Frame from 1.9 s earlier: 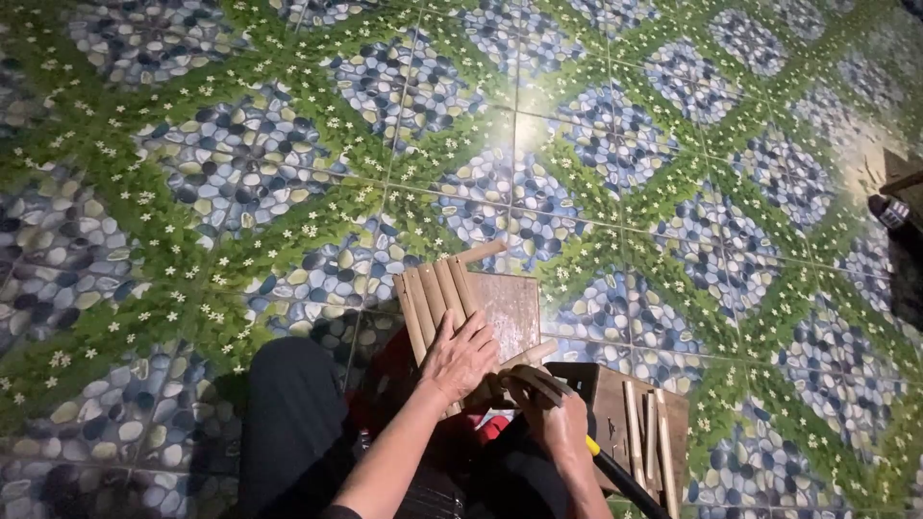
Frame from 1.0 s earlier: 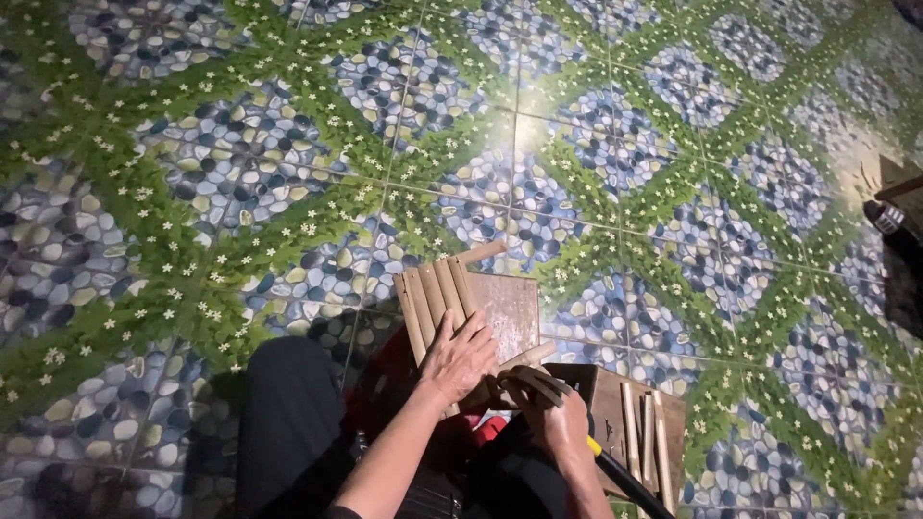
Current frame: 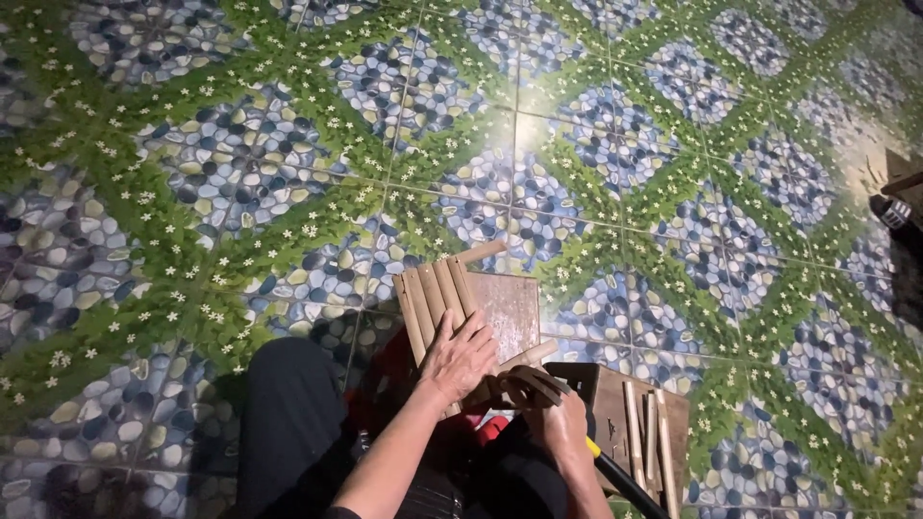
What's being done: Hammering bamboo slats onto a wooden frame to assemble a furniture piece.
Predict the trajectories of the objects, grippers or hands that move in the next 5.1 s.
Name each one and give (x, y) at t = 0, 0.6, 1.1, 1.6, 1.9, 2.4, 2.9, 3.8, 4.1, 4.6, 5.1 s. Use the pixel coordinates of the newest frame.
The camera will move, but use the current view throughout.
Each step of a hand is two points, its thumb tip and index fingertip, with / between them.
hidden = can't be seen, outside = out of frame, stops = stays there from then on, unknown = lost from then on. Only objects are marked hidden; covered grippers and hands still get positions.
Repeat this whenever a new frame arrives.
right hand: (507, 387)/(505, 377) (519, 393)/(518, 368) (532, 399)/(532, 388) (507, 384)/(509, 376) (509, 387)/(507, 379) (528, 393)/(515, 374) (517, 392)/(514, 370) (528, 384)/(504, 372) (511, 394)/(512, 370) (506, 385)/(514, 376) (505, 386)/(505, 371)

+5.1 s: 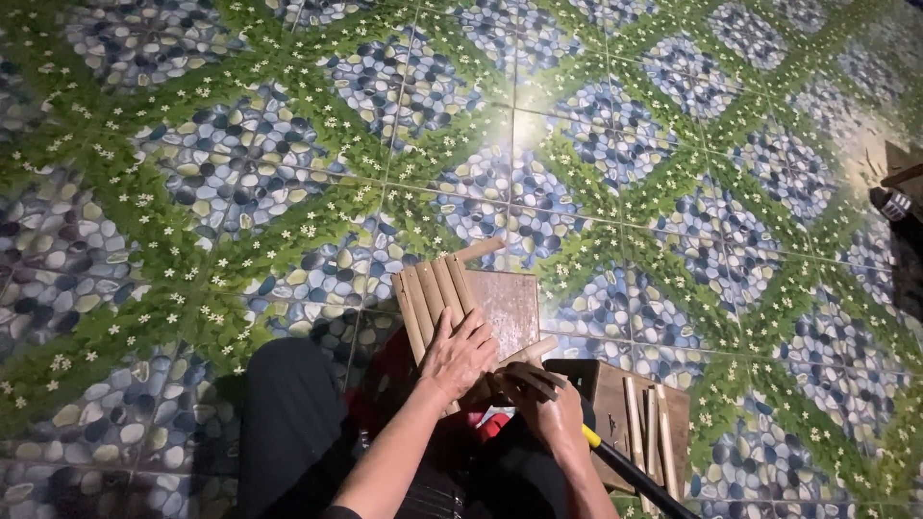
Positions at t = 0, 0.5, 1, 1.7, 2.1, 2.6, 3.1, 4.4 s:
left hand: (480, 356)/(497, 344) (499, 354)/(509, 320) (502, 354)/(503, 317) stops
right hand: (505, 384)/(505, 368) (505, 378)/(507, 371) (509, 380)/(518, 372) (499, 381)/(511, 372) (516, 390)/(526, 363) (511, 378)/(512, 366) (511, 380)/(513, 371) (513, 386)/(520, 369)

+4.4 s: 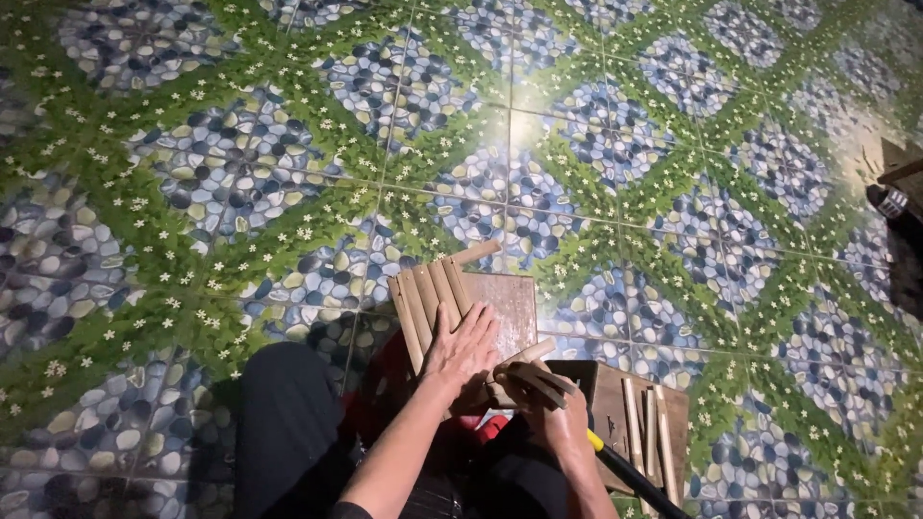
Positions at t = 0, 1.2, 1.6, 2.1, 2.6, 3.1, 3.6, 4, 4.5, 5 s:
right hand: (511, 388)/(518, 371) (504, 378)/(512, 379) (502, 382)/(515, 376) (512, 383)/(507, 370) (500, 383)/(506, 379) (500, 388)/(500, 379) (512, 392)/(508, 377) (503, 382)/(505, 378) (517, 396)/(522, 371) (503, 384)/(506, 374)

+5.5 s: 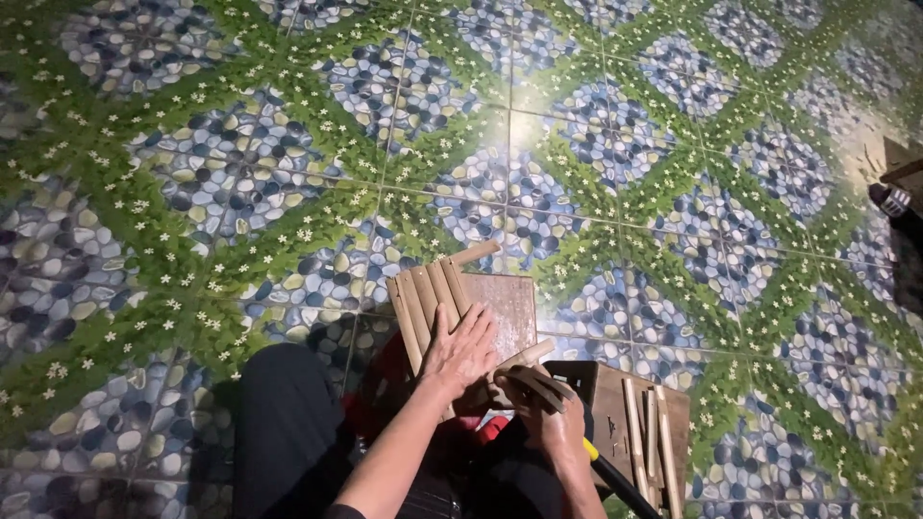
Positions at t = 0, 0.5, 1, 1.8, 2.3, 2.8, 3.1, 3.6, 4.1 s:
right hand: (517, 398)/(531, 364) (499, 385)/(505, 380) (509, 383)/(519, 379) (503, 394)/(509, 376) (497, 386)/(504, 389) (521, 400)/(504, 378) (509, 390)/(513, 373) (499, 389)/(511, 371) (495, 385)/(507, 377)

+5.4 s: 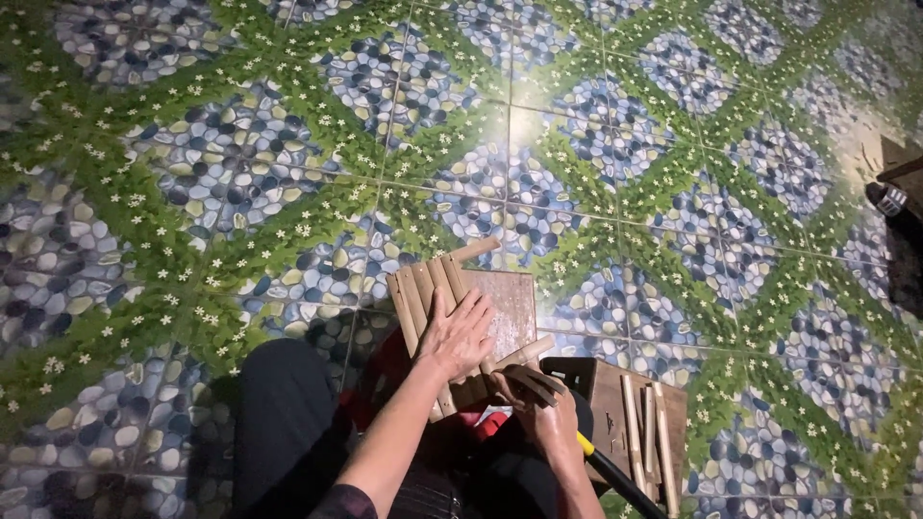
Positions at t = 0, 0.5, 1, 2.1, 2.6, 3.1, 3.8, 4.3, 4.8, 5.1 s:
claw hammer with yellow and black handle: (584, 444) (588, 442) (590, 444) (600, 447) (585, 444) (605, 443) (589, 447) stops
right hand: (496, 379)/(505, 375) (499, 379)/(520, 367) (504, 383)/(509, 375) (532, 397)/(508, 375) (495, 383)/(511, 380) (518, 381)/(530, 383) (505, 385)/(509, 381) (500, 380)/(511, 379) (513, 386)/(511, 376) (504, 382)/(528, 365)

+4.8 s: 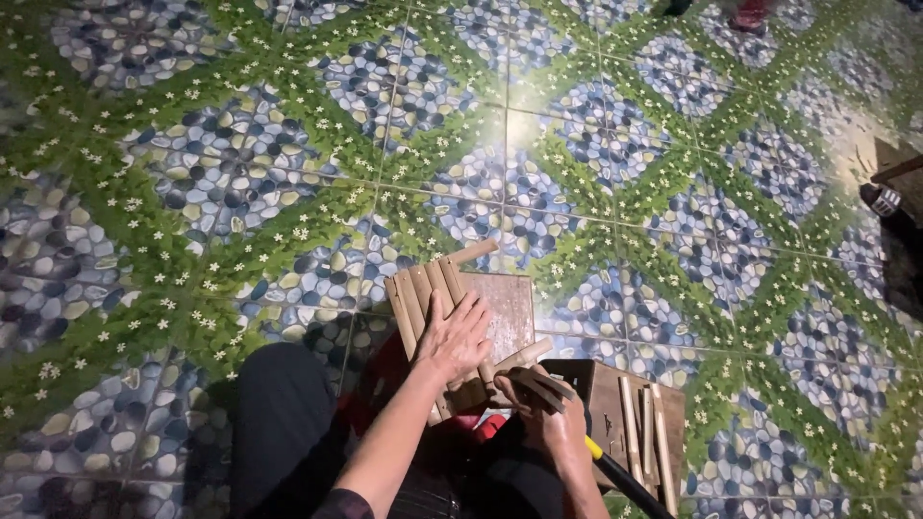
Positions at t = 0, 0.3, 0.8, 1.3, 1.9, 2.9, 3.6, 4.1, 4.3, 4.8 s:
claw hammer with yellow and black handle: (593, 447) (591, 448) (584, 446) (583, 449) (598, 451) (588, 450) (601, 447) (584, 447) (597, 434) (512, 389)
left hand: (492, 343)/(493, 308) (491, 342)/(493, 310) (493, 341)/(494, 308) (494, 341)/(495, 307) (494, 341)/(494, 307) (492, 341)/(493, 308) (490, 340)/(492, 311) (489, 338)/(491, 307) (503, 350)/(498, 318) (559, 393)/(547, 339)
right hand: (511, 390)/(509, 380) (501, 386)/(525, 369) (495, 385)/(504, 381) (493, 385)/(510, 386) (502, 382)/(516, 384) (502, 386)/(520, 378) (517, 396)/(513, 376) (539, 395)/(515, 367) (542, 370)/(564, 327) (510, 369)/(527, 295)

